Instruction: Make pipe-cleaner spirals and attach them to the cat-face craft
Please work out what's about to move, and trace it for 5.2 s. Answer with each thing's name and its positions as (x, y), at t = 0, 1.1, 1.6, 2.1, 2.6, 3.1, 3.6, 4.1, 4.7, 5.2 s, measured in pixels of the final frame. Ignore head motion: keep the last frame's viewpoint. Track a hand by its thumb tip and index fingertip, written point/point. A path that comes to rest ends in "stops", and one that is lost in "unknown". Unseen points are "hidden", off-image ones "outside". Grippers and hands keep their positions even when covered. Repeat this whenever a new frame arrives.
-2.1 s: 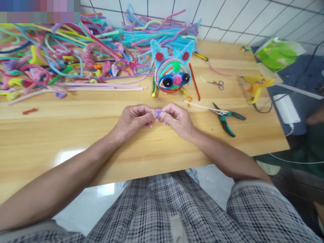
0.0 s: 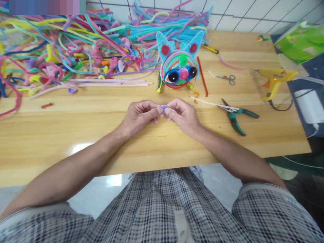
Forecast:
right hand: (162, 109)/(166, 112) (161, 109)/(167, 114) (161, 109)/(167, 114) (162, 109)/(168, 114) (162, 109)/(167, 114) (164, 110)/(167, 115) (167, 111)/(167, 114) (170, 115)/(167, 116) (170, 115)/(166, 117) (167, 113)/(166, 116)

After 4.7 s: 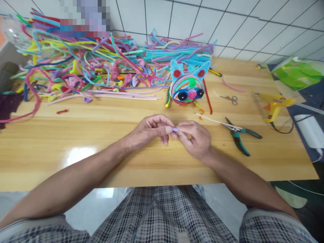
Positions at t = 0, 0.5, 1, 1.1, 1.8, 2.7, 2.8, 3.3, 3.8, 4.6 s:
small purple pipe-cleaner spiral: (176, 130) (175, 127) (173, 124) stops
right hand: (177, 131)/(174, 132) (175, 128)/(174, 131) (173, 124)/(175, 128) (173, 124)/(175, 128) (169, 127)/(174, 124) (170, 127)/(173, 125) (170, 127)/(174, 124) (170, 127)/(174, 124) (170, 128)/(167, 122) (171, 127)/(169, 123)

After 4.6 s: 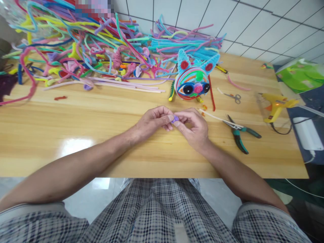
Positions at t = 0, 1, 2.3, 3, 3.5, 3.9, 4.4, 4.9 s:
right hand: (174, 121)/(173, 116) (174, 120)/(173, 115) (175, 121)/(172, 114) (178, 125)/(171, 111) (181, 124)/(172, 114) (184, 122)/(174, 115) (185, 122)/(174, 116) (186, 119)/(175, 120)

